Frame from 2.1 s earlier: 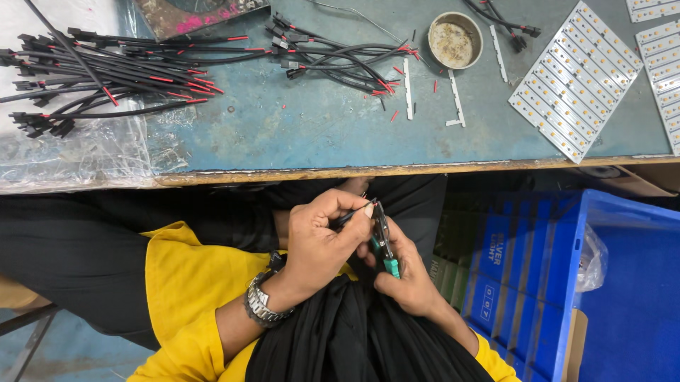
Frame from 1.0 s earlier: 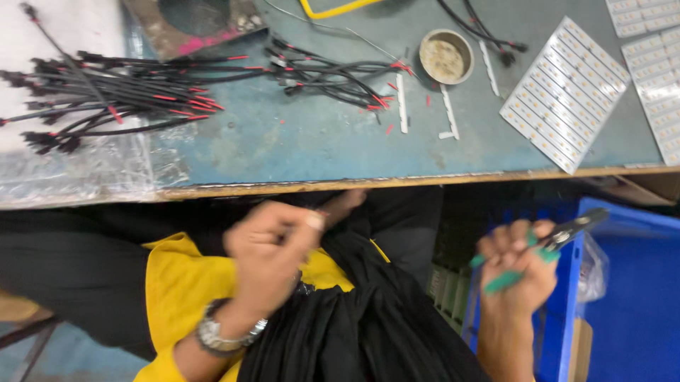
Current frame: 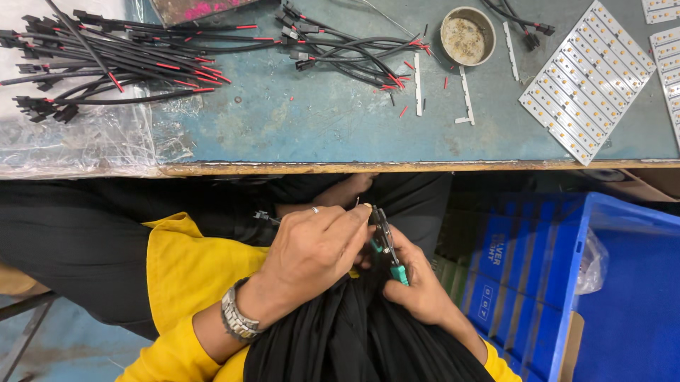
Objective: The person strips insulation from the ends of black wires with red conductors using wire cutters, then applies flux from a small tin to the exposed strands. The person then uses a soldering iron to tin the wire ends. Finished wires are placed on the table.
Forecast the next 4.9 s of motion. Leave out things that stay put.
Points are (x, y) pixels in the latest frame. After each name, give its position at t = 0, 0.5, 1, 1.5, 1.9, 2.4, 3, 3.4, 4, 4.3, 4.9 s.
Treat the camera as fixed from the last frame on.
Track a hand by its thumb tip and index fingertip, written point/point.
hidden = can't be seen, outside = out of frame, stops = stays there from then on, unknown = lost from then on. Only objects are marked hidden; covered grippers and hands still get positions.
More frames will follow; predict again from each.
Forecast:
green-handled wire cutters: (388, 245) (387, 240) (395, 236) (496, 226) (437, 224) (423, 220) (572, 182) (507, 164) (487, 182) (458, 200) (414, 217)
bunch of black wires with red tips: (338, 221) (340, 219) (350, 212) (340, 202) (331, 197) (334, 188) (333, 189) (329, 187) (343, 149) (366, 54) (375, 35)
left hand: (364, 229)/(365, 205) (365, 225)/(366, 207) (372, 222)/(375, 206) (365, 193)/(363, 185) (357, 186)/(359, 187) (356, 180)/(357, 182) (343, 180)/(348, 174) (334, 175)/(345, 174) (362, 157)/(357, 143) (369, 60)/(369, 55) (213, 67)/(224, 51)
right hand: (389, 287)/(362, 235) (388, 273)/(376, 239) (389, 264)/(387, 242) (470, 256)/(481, 218) (419, 259)/(417, 209) (408, 249)/(401, 203) (535, 185)/(572, 151) (469, 177)/(495, 134) (456, 193)/(476, 152) (430, 215)/(442, 176) (398, 238)/(387, 198)

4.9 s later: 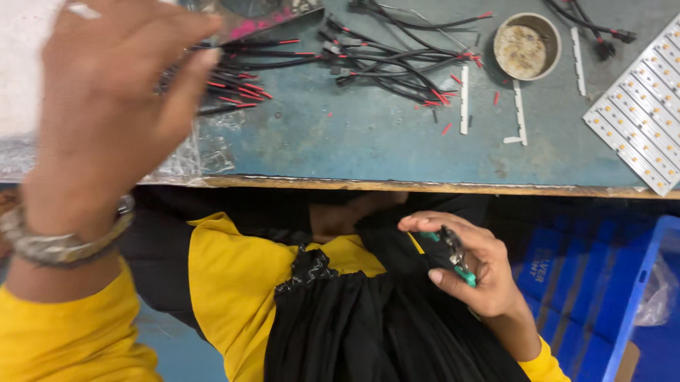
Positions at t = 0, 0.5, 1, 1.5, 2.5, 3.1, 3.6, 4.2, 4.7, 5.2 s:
green-handled wire cutters: (455, 255) (424, 249) (417, 241) (426, 219) (444, 237) (450, 231) (466, 241) (429, 260) (423, 248) (399, 242)
bunch of black wires with red tips: hidden hidden (205, 68) (153, 41) (362, 234) (367, 239) (354, 229) (351, 224) (339, 218) (340, 230)
left hand: (208, 68)/(219, 47) (180, 112)/(212, 45) (232, 99)/(239, 61) (164, 48)/(179, 31) (372, 222)/(387, 219) (382, 221)/(396, 221) (374, 208)/(384, 208) (377, 208)/(383, 206) (366, 204)/(369, 203) (378, 216)/(378, 207)
right hand: (432, 277)/(422, 229) (412, 272)/(387, 226) (406, 262)/(378, 219) (410, 239)/(394, 197) (415, 265)/(417, 212) (435, 270)/(421, 212) (436, 275)/(434, 217) (415, 285)/(401, 234) (408, 287)/(395, 221) (390, 285)/(379, 223)

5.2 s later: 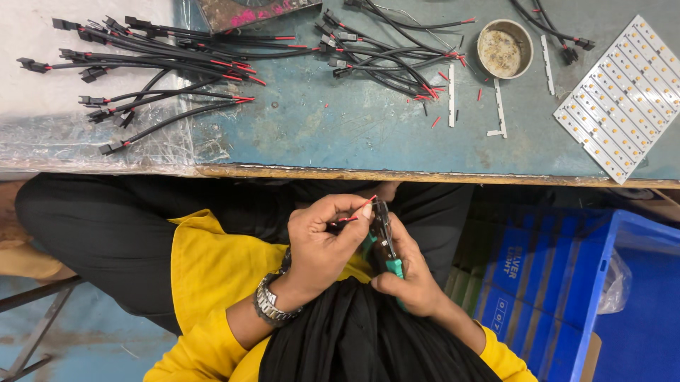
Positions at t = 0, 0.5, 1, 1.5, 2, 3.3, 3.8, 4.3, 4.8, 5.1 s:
green-handled wire cutters: (385, 239) (381, 238) (381, 237) (532, 238) (406, 248) (394, 253) (417, 268) (462, 237) (398, 256) (395, 252)
bunch of black wires with red tips: (329, 226) (327, 225) (325, 223) (257, 226) (329, 222) (333, 238) (350, 258) (336, 223) (339, 229) (341, 235)
left hand: (367, 211)/(367, 202) (365, 212)/(368, 205) (364, 212)/(368, 207) (362, 217)/(362, 212) (361, 214)/(366, 213) (368, 237)/(375, 216) (381, 254)/(391, 234) (372, 222)/(373, 212) (371, 222)/(374, 206) (376, 220)/(376, 206)
right hand: (377, 281)/(365, 221) (373, 267)/(366, 222) (374, 266)/(367, 231) (425, 270)/(439, 242) (398, 294)/(379, 235) (394, 285)/(379, 247) (424, 272)/(430, 239) (446, 279)/(442, 215) (404, 297)/(374, 246) (397, 291)/(373, 242)

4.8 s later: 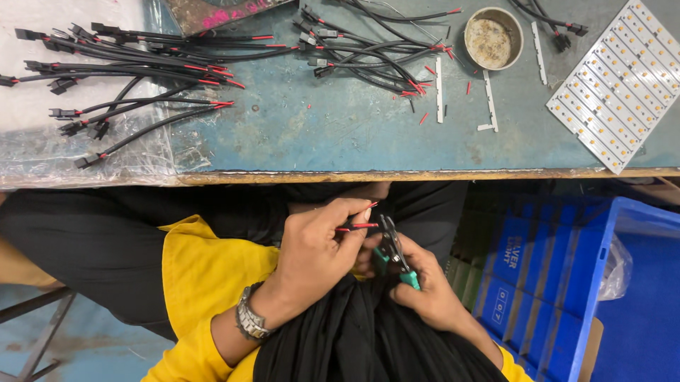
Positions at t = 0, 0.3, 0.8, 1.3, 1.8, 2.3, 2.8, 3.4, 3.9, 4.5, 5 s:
green-handled wire cutters: (394, 253) (391, 248) (393, 248) (393, 245) (392, 245) (406, 251) (423, 255) (405, 249) (425, 255) (385, 240) (388, 239)
bunch of black wires with red tips: (331, 229) (332, 236) (328, 237) (326, 238) (324, 237) (334, 239) (326, 239) (333, 219) (334, 215) (332, 217) (334, 223)
left hand: (363, 220)/(365, 204) (368, 219)/(367, 204) (371, 225)/(370, 213) (371, 230)/(370, 215) (373, 232)/(367, 221) (374, 226)/(373, 214) (366, 225)/(366, 217) (362, 210)/(359, 208) (363, 202)/(360, 197) (365, 204)/(363, 199) (372, 218)/(374, 209)
right hand: (401, 293)/(370, 243) (394, 287)/(368, 239) (396, 285)/(370, 242) (396, 279)/(374, 247) (394, 278)/(373, 248) (427, 240)/(423, 223) (419, 290)/(395, 239) (401, 291)/(379, 235) (402, 291)/(394, 240) (386, 282)/(360, 229) (381, 271)/(370, 226)

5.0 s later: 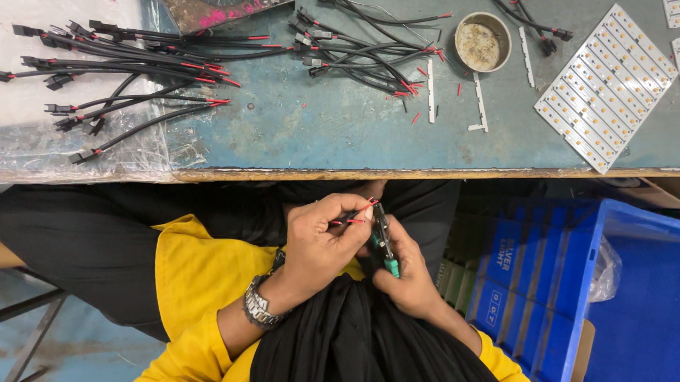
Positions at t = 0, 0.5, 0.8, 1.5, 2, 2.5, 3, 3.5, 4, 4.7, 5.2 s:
green-handled wire cutters: (384, 240) (383, 240) (383, 241) (414, 259) (390, 252) (390, 252) (388, 251) (533, 250) (392, 253) stops
bunch of black wires with red tips: (329, 223) (327, 222) (327, 221) (322, 226) (328, 227) (332, 234) (332, 233) (282, 235) (327, 229) (326, 238) (327, 237)
left hand: (367, 218)/(369, 209) (362, 216)/(364, 208) (359, 217)/(362, 207) (356, 220)/(358, 220) (360, 219)/(362, 217) (372, 226)/(370, 221) (370, 225)/(370, 222) (324, 214)/(325, 211) (359, 217)/(359, 210) (362, 233)/(364, 219) (367, 233)/(366, 223)
right hand: (377, 272)/(365, 227) (378, 267)/(371, 236) (382, 267)/(379, 244) (409, 302)/(394, 256) (395, 296)/(365, 244) (391, 291)/(367, 232) (391, 284)/(374, 252) (499, 249)/(512, 218) (396, 297)/(366, 252) (394, 277)/(378, 236) (396, 275)/(386, 247)

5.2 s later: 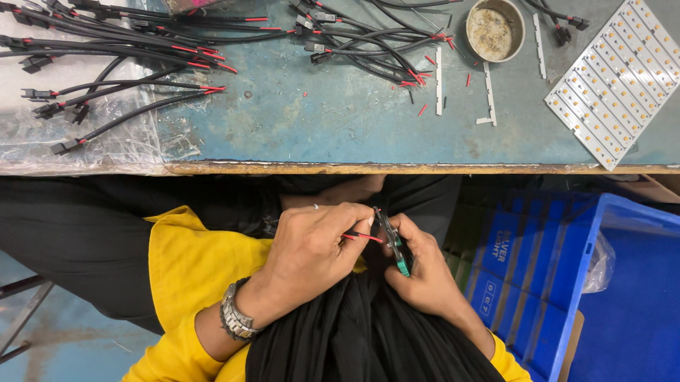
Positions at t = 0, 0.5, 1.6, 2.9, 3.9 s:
green-handled wire cutters: (393, 243) (563, 247) (445, 258) (413, 251) (388, 232)
bunch of black wires with red tips: (327, 230) (272, 232) (329, 220) (331, 214) (338, 219)
left hand: (368, 227)/(368, 216) (322, 192)/(319, 186) (371, 206)/(367, 205) (368, 193)/(362, 185) (373, 206)/(374, 200)
right hand: (395, 268)/(387, 240) (534, 239)/(547, 219) (416, 278)/(418, 242) (396, 274)/(389, 235) (382, 254)/(375, 227)

